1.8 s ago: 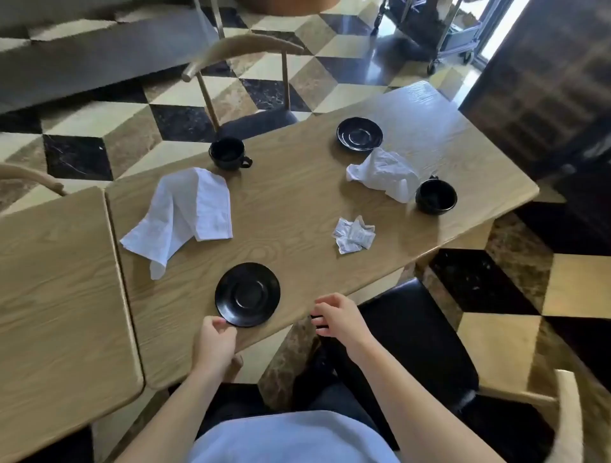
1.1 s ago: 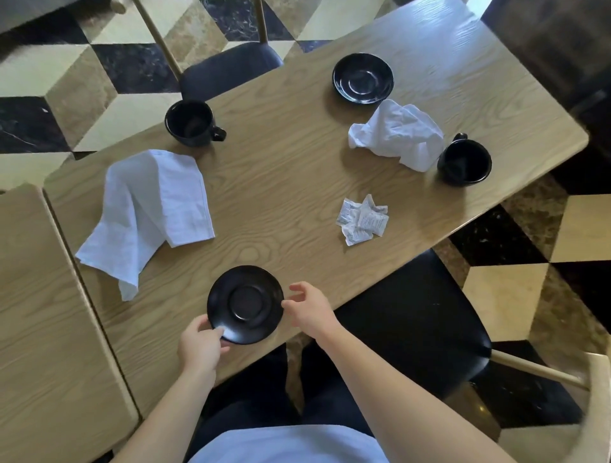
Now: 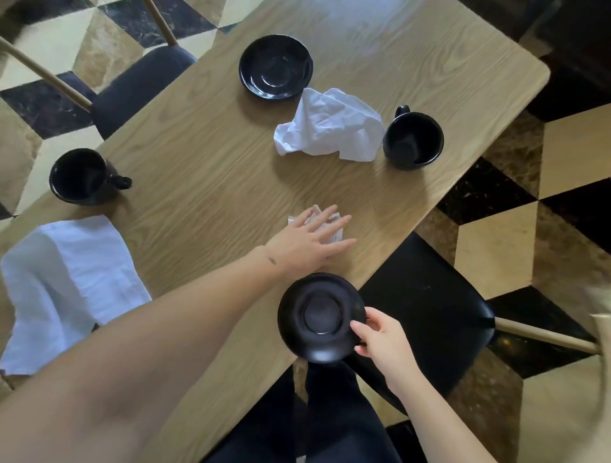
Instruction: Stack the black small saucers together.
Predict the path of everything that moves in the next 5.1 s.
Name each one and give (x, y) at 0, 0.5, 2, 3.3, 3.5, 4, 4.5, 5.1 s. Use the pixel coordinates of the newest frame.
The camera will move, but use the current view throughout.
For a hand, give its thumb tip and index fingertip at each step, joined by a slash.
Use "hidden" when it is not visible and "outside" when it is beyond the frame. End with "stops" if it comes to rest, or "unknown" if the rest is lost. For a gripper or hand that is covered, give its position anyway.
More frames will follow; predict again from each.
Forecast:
black small saucer: (322, 317) (313, 290) (313, 255) (336, 232) (336, 232) hidden hidden hidden
black small saucer: (275, 67) (275, 67) (275, 67) (275, 67) (275, 67) (274, 70) (205, 91) (165, 122)
small pile of white tea bags: (319, 225) (286, 209) (213, 212) stops
left hand: (329, 259)/(350, 236) (287, 232)/(299, 213) (278, 263)/(279, 258) (165, 195)/(173, 195) (182, 147)/(184, 145) (243, 83)/(237, 86) (179, 113)/(174, 109) (143, 157)/(148, 151)
right hand: (353, 323)/(344, 314) (341, 303)/(337, 291) (344, 262)/(348, 258) (240, 142)/(243, 141) (258, 79)/(263, 78) (306, 65)/(303, 63) (233, 75)/(232, 72) (190, 101)/(191, 102)

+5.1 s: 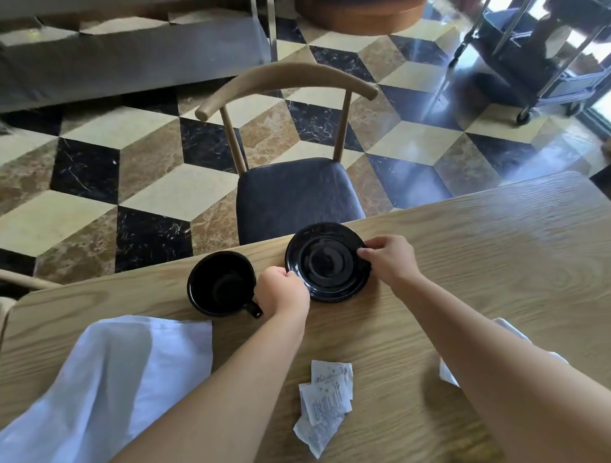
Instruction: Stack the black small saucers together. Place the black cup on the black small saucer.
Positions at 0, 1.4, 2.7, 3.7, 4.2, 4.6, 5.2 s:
left hand: (285, 282)/(297, 286) outside outside outside outside outside outside
right hand: (359, 251)/(358, 249) outside outside outside outside outside outside

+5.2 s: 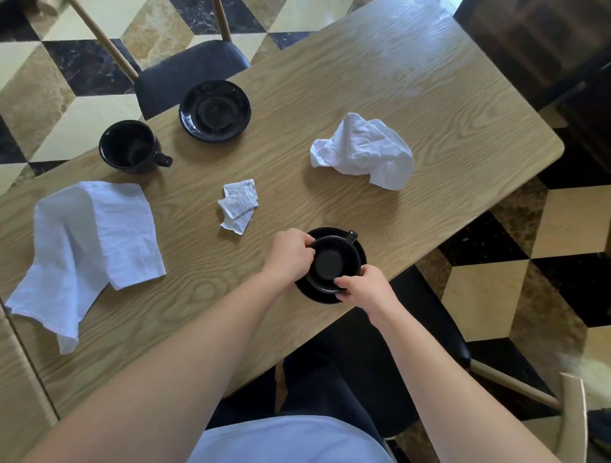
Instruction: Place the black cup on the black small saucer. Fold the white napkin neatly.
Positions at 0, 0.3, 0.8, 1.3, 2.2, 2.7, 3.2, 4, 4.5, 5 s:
black cup: (129, 147) (129, 147) (129, 147) (129, 147) (141, 142) (208, 89) (212, 102) stops
left hand: (310, 250)/(320, 248) (314, 241)/(323, 242) (314, 218)/(298, 239) (133, 179)/(137, 187) (153, 167)/(158, 170) (178, 101)/(176, 102) (185, 116)/(186, 115) (185, 114)/(187, 110) (112, 171)/(113, 161) (78, 301)/(39, 323)
right hand: (335, 281)/(344, 273) (327, 283)/(337, 275) (343, 260)/(352, 281) (219, 165)/(238, 176) (147, 113)/(151, 116) (233, 97)/(225, 97) (237, 104)/(232, 107) (226, 100)/(232, 106) (190, 148)/(192, 144) (101, 264)/(139, 235)

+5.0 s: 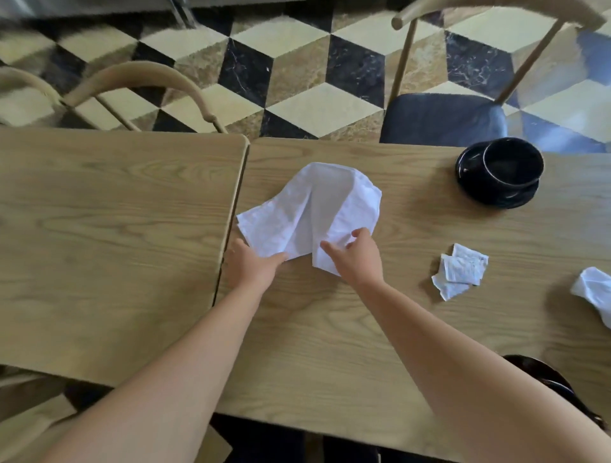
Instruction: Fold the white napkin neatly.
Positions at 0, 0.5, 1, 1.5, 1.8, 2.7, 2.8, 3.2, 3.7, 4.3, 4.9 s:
white cloth napkin: (313, 214) (310, 221) (320, 269) (319, 274) (314, 277) (323, 281) (324, 283) (323, 296) (323, 311) (325, 332) (326, 280)
left hand: (289, 255)/(251, 249) (233, 195)/(222, 216) (307, 167)/(300, 160) (285, 275)/(278, 280) (278, 280)/(278, 277) (281, 266)/(283, 271) (289, 266)/(293, 270) (292, 333)/(294, 329) (277, 379)/(283, 369) (277, 413)/(274, 400) (268, 278)/(278, 266)
right hand: (323, 240)/(354, 234) (371, 267)/(372, 277) (318, 376)/(320, 390) (363, 271)/(373, 268) (341, 269)/(346, 279) (364, 279)/(368, 288) (358, 281)/(360, 287) (350, 328)/(347, 317) (350, 385)/(351, 378) (360, 430)/(359, 422) (390, 262)/(373, 258)

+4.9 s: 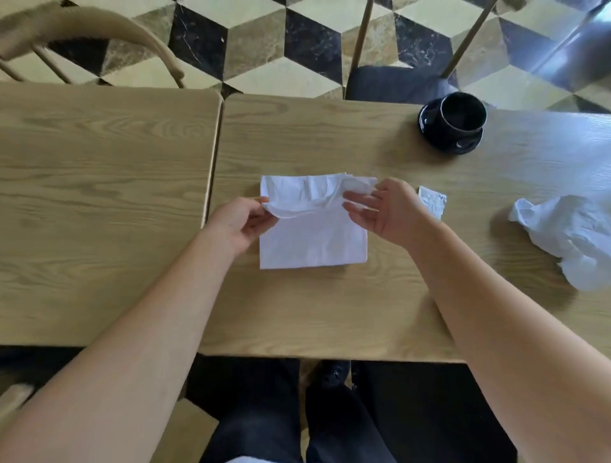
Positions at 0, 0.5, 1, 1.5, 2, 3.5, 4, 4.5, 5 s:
white cloth napkin: (313, 221) (309, 215) (311, 218) (317, 241) (320, 252) (320, 262) (330, 272) (335, 272) (344, 299)
left hand: (262, 217)/(271, 205) (268, 199)/(253, 202) (276, 251)/(276, 256) (277, 227)/(267, 225) (256, 244)/(272, 239) (273, 258)/(268, 257) (313, 258)/(302, 258) (325, 273)/(324, 264) (319, 284)/(321, 287)
right hand: (373, 192)/(357, 192) (347, 197)/(352, 205) (348, 251)/(356, 257) (353, 231)/(361, 237) (385, 246)/(366, 240) (335, 249)/(339, 229) (344, 268)/(355, 272) (351, 265)/(351, 264) (376, 281)/(366, 281)

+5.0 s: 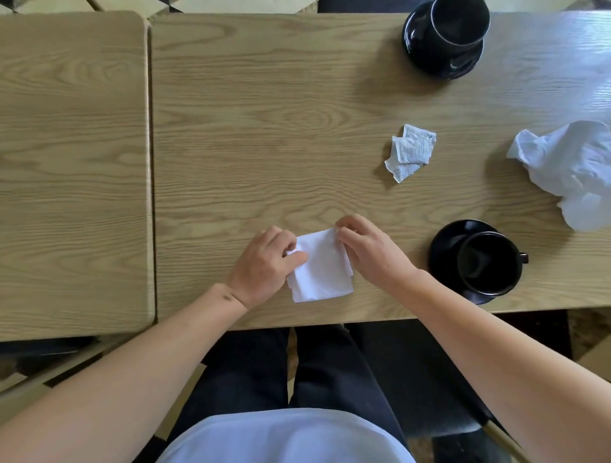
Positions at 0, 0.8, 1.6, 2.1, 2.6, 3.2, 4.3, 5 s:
white cloth napkin: (320, 265) (314, 258) (336, 265) (372, 268) (367, 276) (362, 271) (361, 279) (361, 279)
crumpled white napkin: (569, 168) (569, 168) (569, 168) (569, 168) (569, 168) (569, 168) (564, 97) (269, 162)
left hand: (290, 253)/(294, 255) (275, 251)/(284, 240) (321, 263)/(307, 248) (361, 268)/(347, 244) (374, 284)/(373, 242) (361, 290)/(358, 246) outside (208, 145)/(208, 155)
right hand: (355, 242)/(344, 243) (330, 251)/(342, 257) (355, 256)/(366, 263) (402, 265)/(405, 260) (380, 277)/(386, 246) (374, 283)/(383, 251) (594, 108)/outside (284, 147)/(275, 170)

